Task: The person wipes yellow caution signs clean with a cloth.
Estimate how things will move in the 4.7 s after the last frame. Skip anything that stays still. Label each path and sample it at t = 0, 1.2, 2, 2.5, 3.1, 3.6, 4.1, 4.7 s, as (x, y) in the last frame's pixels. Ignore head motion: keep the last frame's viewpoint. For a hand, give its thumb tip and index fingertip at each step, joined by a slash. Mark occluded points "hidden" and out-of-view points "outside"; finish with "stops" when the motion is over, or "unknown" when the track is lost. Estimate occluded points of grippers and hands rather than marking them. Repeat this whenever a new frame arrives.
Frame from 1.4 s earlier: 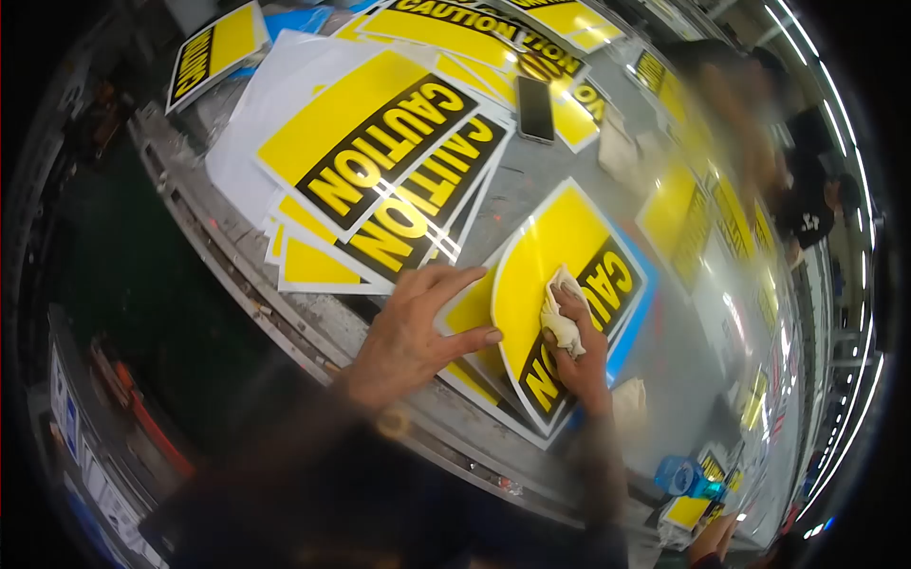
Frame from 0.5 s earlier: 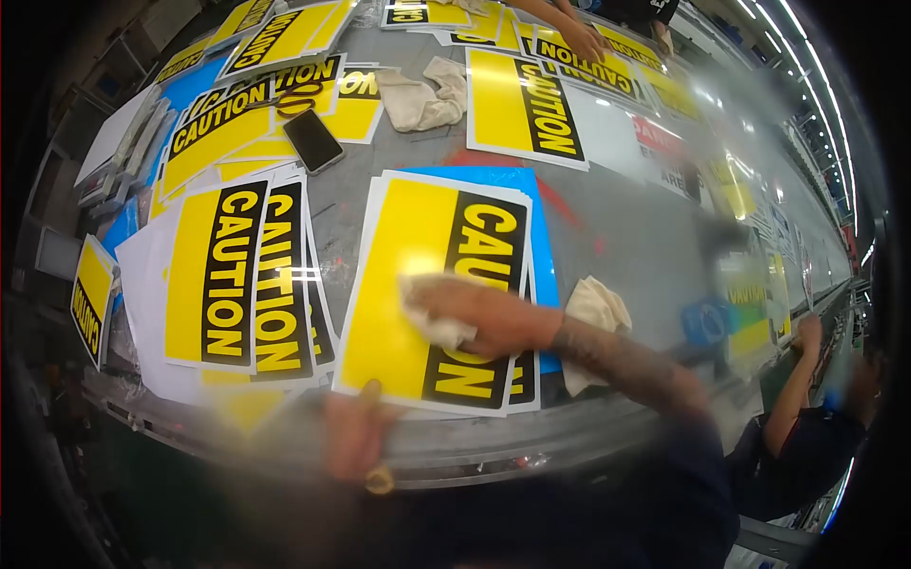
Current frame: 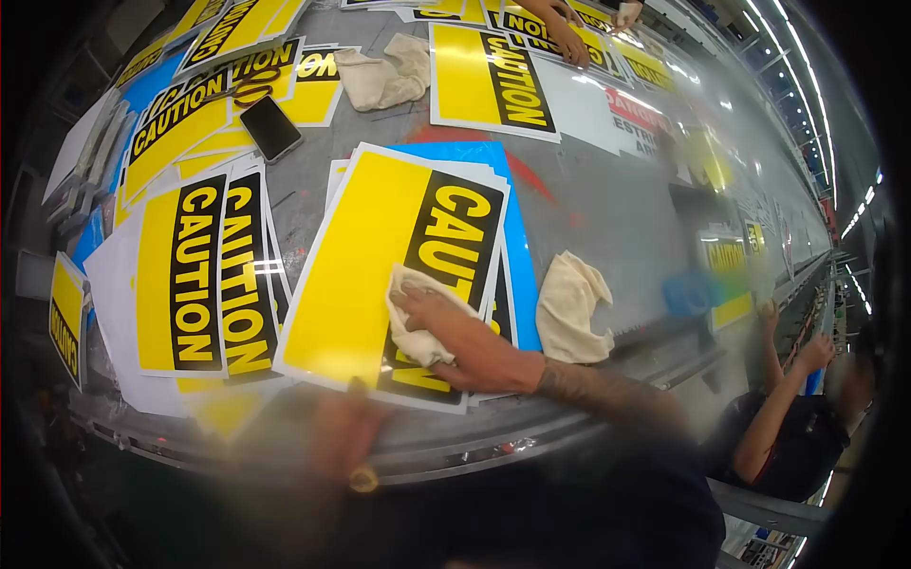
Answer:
small white wiping cloth: (419, 316) (451, 352) (570, 268) (487, 196) (445, 201) (437, 232) (446, 207) (358, 358)
yellow caution sign: (394, 275) (390, 279) (290, 194) (352, 288) (341, 289) stops
left hand: (365, 379)/(359, 350) (373, 378)/(364, 352) (309, 397)/(273, 348) (313, 378)/(296, 356) (325, 360)/(296, 348) (325, 361)/(297, 348) (324, 363)/(294, 352) (326, 364)/(302, 343)
right hand: (427, 362)/(405, 326) (468, 382)/(437, 341) (564, 276)/(571, 257) (490, 223)/(489, 190) (452, 238)/(432, 229) (445, 277)/(426, 271) (442, 258)/(430, 242) (381, 413)/(347, 402)

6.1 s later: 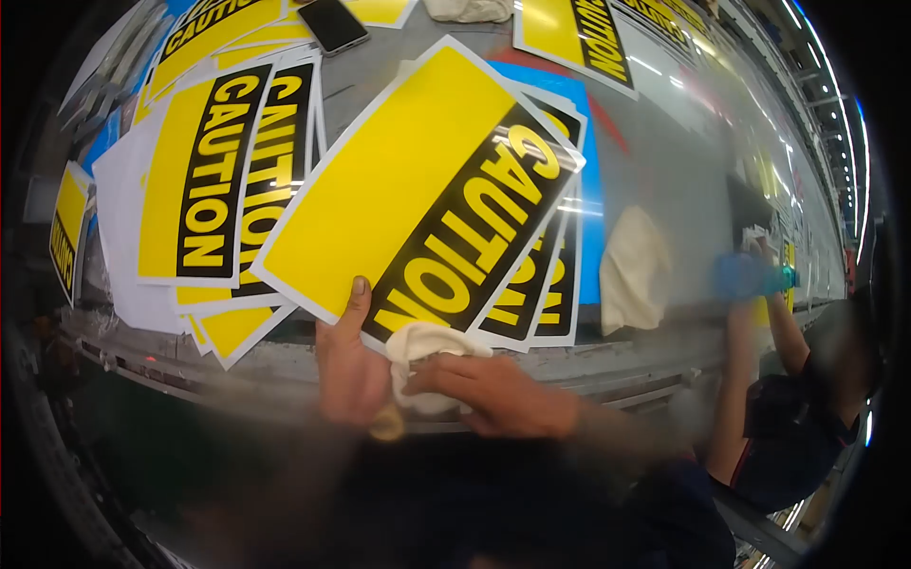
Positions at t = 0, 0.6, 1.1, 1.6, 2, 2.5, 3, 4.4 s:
small white wiping cloth: (427, 358) (486, 233) (455, 266) (560, 81) (488, 61) (610, 98) (634, 110) (509, 161)
yellow caution sign: (423, 199) (403, 193) (410, 176) (409, 178) (397, 178) (205, 192) (228, 193) (228, 193)
yellow caution sign: (518, 296) (518, 296) (518, 296) (518, 296) (518, 296) (518, 296) (518, 296) (455, 200)
left hand: (361, 278)/(366, 253) (358, 251)/(354, 234) (373, 258)/(361, 241) (380, 256)/(360, 241) (375, 261)/(360, 240) (156, 261)/(167, 245) (359, 321)/(311, 262) (387, 263)/(381, 237)
right hand: (455, 407)/(412, 388) (485, 287)/(458, 259) (454, 319)/(413, 298) (565, 101)/(564, 70) (503, 83)/(494, 53) (627, 115)/(628, 102) (625, 112)/(641, 89) (500, 204)/(512, 154)

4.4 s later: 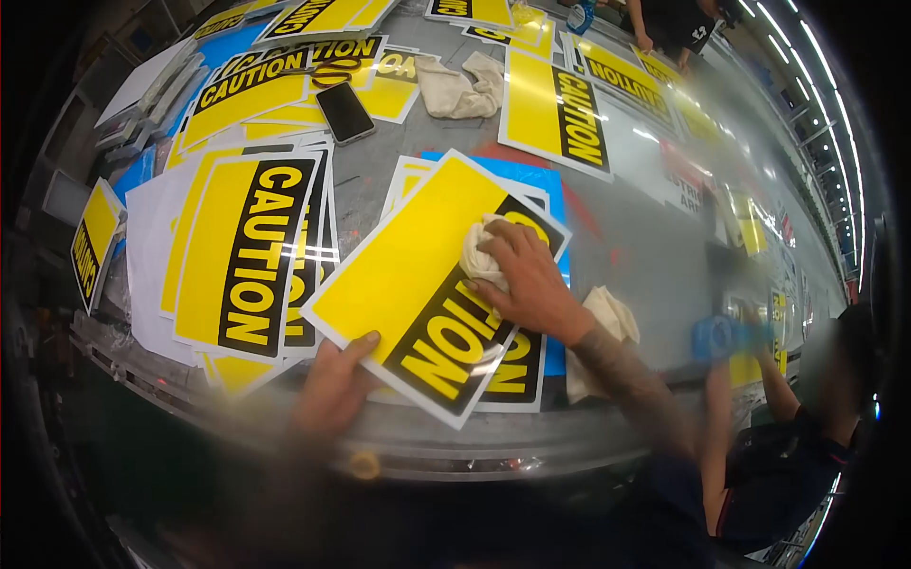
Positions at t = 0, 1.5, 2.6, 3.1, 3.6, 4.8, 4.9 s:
small white wiping cloth: (481, 252) (514, 261) (534, 205) (467, 179) (356, 308) (445, 386) (484, 353)
yellow caution sign: (434, 284) (435, 271) (435, 271) (412, 284) (411, 281) (445, 278) (442, 276)
left hand: (374, 332)/(373, 311) (375, 329)/(381, 314) (384, 342)/(377, 318) (375, 333)/(383, 313) (386, 361)/(379, 315) (384, 332)/(386, 310) (387, 329)/(388, 306)
right hand: (472, 288)/(484, 246) (523, 283)/(507, 267) (537, 209)/(533, 197) (465, 187)/(461, 172) (375, 318)/(353, 310) (473, 403)/(446, 405) (506, 365)/(481, 360)

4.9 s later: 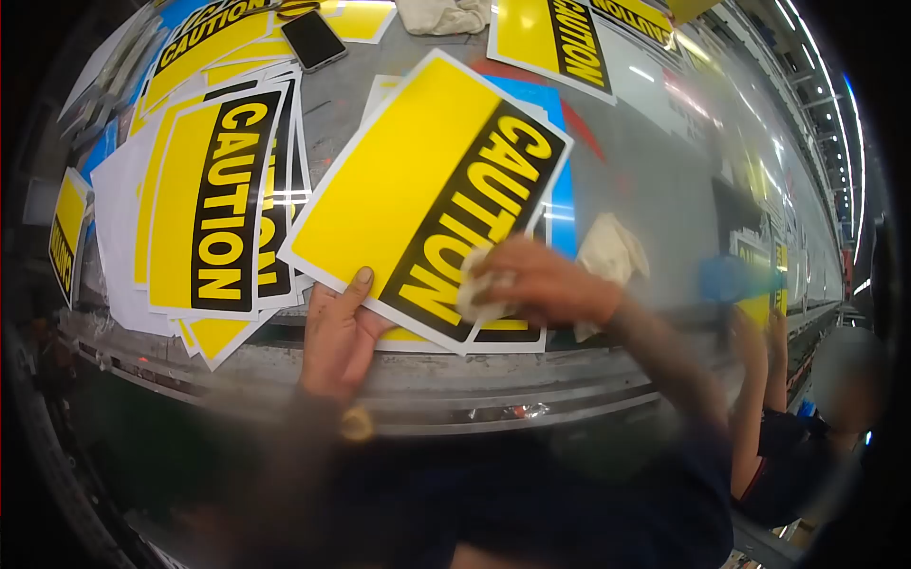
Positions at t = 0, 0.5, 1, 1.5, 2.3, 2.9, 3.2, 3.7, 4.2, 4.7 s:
small white wiping cloth: (481, 287) (548, 163) (392, 258) (387, 153) (324, 193) (563, 97) (540, 134) (500, 141) (505, 155) (405, 247)
yellow caution sign: (427, 199) (422, 199) (433, 200) (432, 203) (439, 198) (215, 206) (222, 207) stops
yellow caution sign: (508, 330) (508, 330) (508, 330) (508, 330) (508, 330) (508, 330) (508, 330) (472, 208) (435, 196) (461, 198)
left hand: (367, 266)/(367, 240) (369, 269)/(365, 242) (365, 265)/(368, 242) (367, 268)/(366, 242) (382, 286)/(378, 247) (158, 299)/(158, 289) (195, 328)/(207, 356) (368, 332)/(348, 282) (326, 255)/(321, 239) (351, 256)/(358, 233)
right hand: (506, 301)/(478, 296) (558, 182)/(543, 157) (412, 265)/(393, 257) (394, 161)/(381, 150) (338, 203)/(314, 192) (579, 94)/(563, 76) (544, 149)/(538, 123) (503, 162)/(499, 135) (501, 170)/(504, 145) (416, 274)/(394, 257)

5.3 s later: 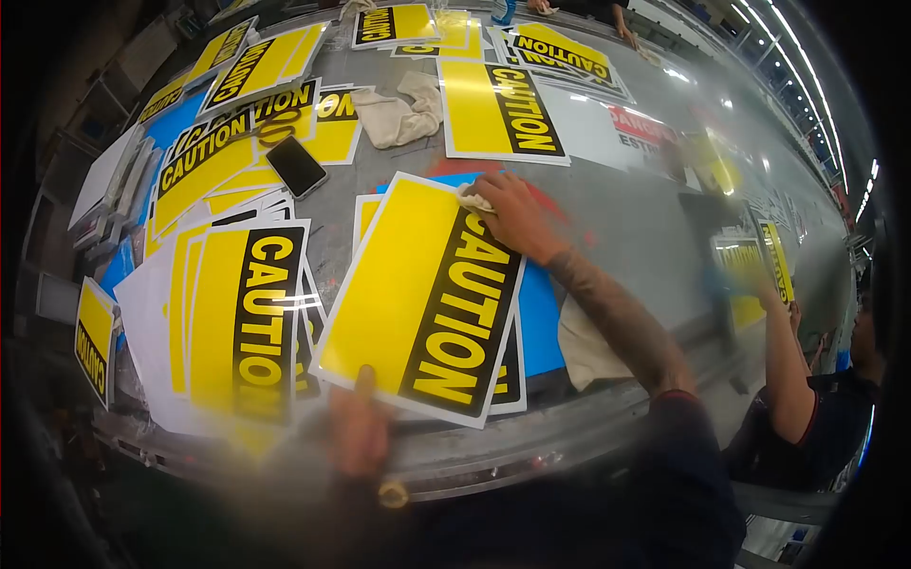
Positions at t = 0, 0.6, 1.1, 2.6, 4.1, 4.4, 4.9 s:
small white wiping cloth: (474, 201) (435, 262) (504, 227) (438, 324) (457, 232) (412, 286) (372, 323)
left hand: (368, 370)/(362, 350) (385, 366)/(385, 349) (382, 369)/(380, 352) (386, 363)/(385, 343) (378, 368)/(389, 352) (389, 372)/(379, 352) (390, 364)/(381, 344)
right hand: (478, 210)/(470, 195) (449, 272)/(432, 267) (507, 243)/(496, 224) (454, 341)/(431, 323) (461, 255)/(450, 242) (421, 296)/(403, 295) (380, 307)/(366, 305)

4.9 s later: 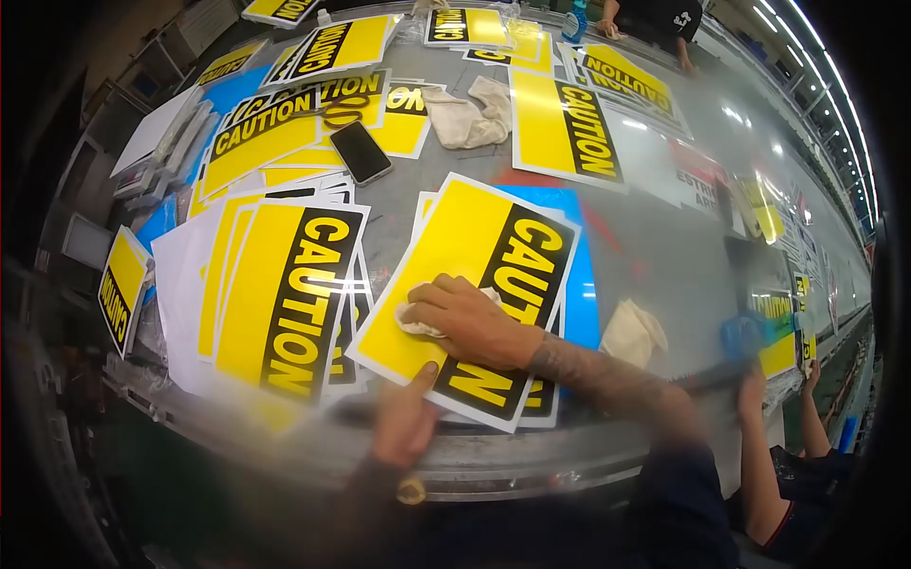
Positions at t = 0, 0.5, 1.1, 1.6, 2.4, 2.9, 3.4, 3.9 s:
small white wiping cloth: (420, 319) (422, 226) (362, 368) (396, 362) (462, 360) (516, 186) (546, 193) (466, 370)
yellow caution sign: (470, 296) (461, 305) (467, 307) (483, 322) (481, 285) (480, 290) (465, 305) (470, 295)
left hand: (432, 362)/(425, 340) (433, 366)/(427, 339) (444, 381)/(432, 347) (354, 343)/(407, 322) (437, 362)/(428, 337) (430, 368)/(422, 342) (405, 388)/(393, 364) (406, 382)/(389, 353)
right hand: (431, 304)/(417, 300) (429, 239)/(417, 225) (378, 377)/(356, 371) (409, 369)/(389, 364) (474, 378)/(453, 367) (522, 195)/(516, 183) (548, 204)/(545, 189) (479, 387)/(463, 376)

